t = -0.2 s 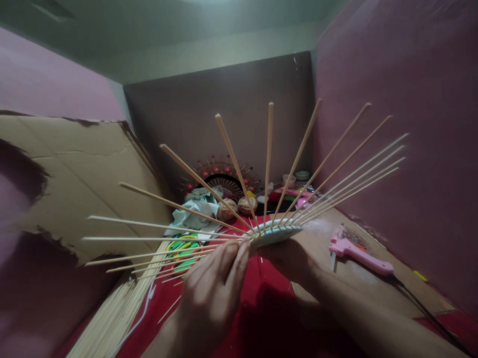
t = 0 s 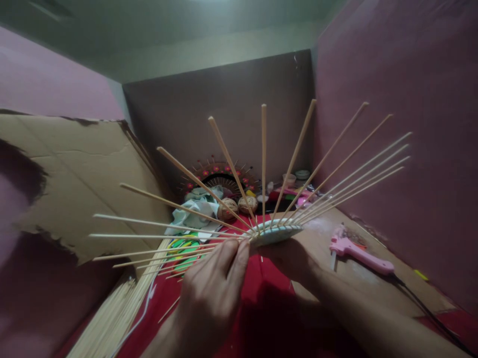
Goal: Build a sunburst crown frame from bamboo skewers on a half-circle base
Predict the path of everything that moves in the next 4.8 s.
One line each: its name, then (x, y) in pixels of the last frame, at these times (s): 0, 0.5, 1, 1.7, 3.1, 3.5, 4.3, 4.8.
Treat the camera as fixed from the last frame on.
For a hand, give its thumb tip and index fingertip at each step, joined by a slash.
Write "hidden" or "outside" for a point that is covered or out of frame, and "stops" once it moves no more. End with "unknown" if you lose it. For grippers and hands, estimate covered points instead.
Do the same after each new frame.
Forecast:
half-circle base with radiating bamboo skewers: (272, 235) (272, 237) (272, 229) (271, 229) (276, 213) (273, 216) (268, 220) (268, 221)
left hand: (235, 268)/(249, 246) (240, 265)/(249, 252) (240, 254)/(252, 239) (240, 253)/(251, 242) (240, 251)/(244, 255) (246, 249)/(249, 248) (255, 247)/(250, 260) (261, 258)/(260, 266)

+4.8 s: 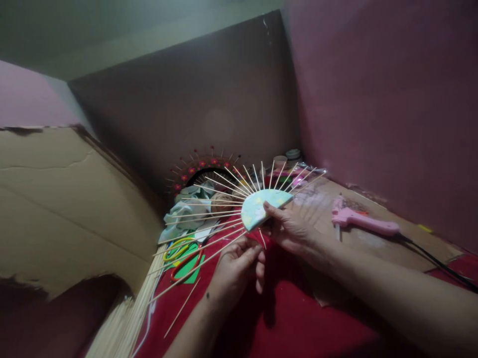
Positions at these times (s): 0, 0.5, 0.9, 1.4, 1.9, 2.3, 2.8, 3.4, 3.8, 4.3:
half-circle base with radiating bamboo skewers: (263, 206) (263, 206) (263, 208) (257, 218) (254, 228) (254, 228) (254, 228) (254, 228) (254, 228) (262, 227)
left hand: (263, 246)/(263, 255) (262, 251)/(262, 245) (264, 251)/(264, 258) (259, 248)/(258, 250) (248, 242)/(241, 245) (250, 244)/(243, 250) (250, 247)/(245, 252) (251, 244)/(243, 250) (232, 238)/(231, 239) (241, 252)/(246, 238)
right hand: (263, 203)/(262, 204) (263, 203)/(263, 203) (261, 207)/(263, 207) (258, 232)/(257, 230) (245, 247)/(242, 249) (248, 246)/(248, 252) (255, 248)/(252, 255) (255, 253)/(257, 256) (250, 273)/(250, 276) (251, 312)/(239, 322)

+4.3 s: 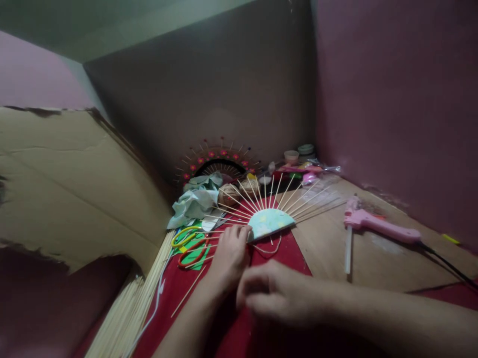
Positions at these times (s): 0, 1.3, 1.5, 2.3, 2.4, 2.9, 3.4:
half-circle base with radiating bamboo skewers: (270, 222) (255, 202) (253, 208) (253, 205) (252, 205) (255, 209) (250, 212)
left hand: (247, 245)/(252, 231) (250, 236)/(252, 229) (242, 232)/(242, 224) (234, 228)/(232, 223) (232, 228)/(227, 219) (237, 231)/(231, 216) (230, 231)/(227, 217)
right hand: (257, 304)/(244, 312) (272, 191)/(270, 195) (268, 196)/(265, 202) (262, 201)/(262, 204) (259, 203)/(260, 206) (252, 208)/(260, 203) (245, 212)/(253, 207)

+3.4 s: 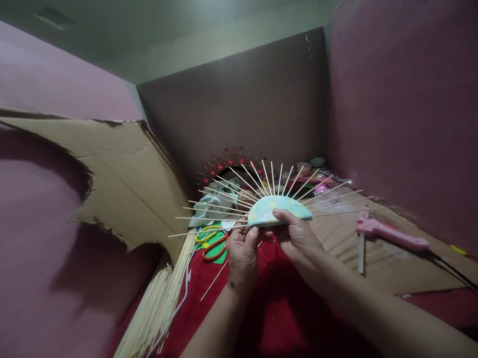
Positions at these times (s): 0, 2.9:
half-circle base with radiating bamboo skewers: (277, 210) (260, 199)
pink hot glue gun: (388, 234) (281, 233)
left hand: (260, 225)/(255, 214) (237, 208)/(244, 207)
right hand: (271, 211)/(277, 207) (289, 235)/(274, 224)

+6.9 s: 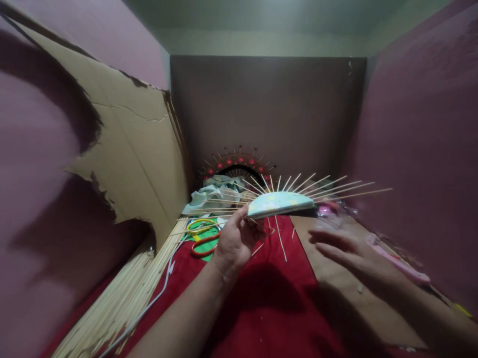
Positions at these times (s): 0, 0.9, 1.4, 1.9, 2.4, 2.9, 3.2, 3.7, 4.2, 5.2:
half-circle base with radiating bamboo skewers: (279, 204) (295, 204) (291, 207) (300, 201) (385, 136) (345, 176) (305, 181) (273, 183) (289, 195) (284, 185)
left hand: (247, 207)/(258, 211) (278, 226)/(280, 222) (280, 227)/(279, 223) (288, 247)/(295, 246) (281, 194)/(281, 191) (290, 196)/(296, 199) (300, 182)/(310, 189) (267, 193)/(272, 191) (279, 202)/(283, 192) (274, 190)/(267, 188)
right hand: (320, 241)/(310, 231) (288, 208)/(287, 194) (295, 213)/(287, 199) (300, 206)/(300, 197) (385, 144)/(358, 127) (339, 195)/(338, 171) (316, 204)/(324, 191) (304, 218)/(308, 207) (311, 211)/(308, 193) (333, 200)/(324, 184)

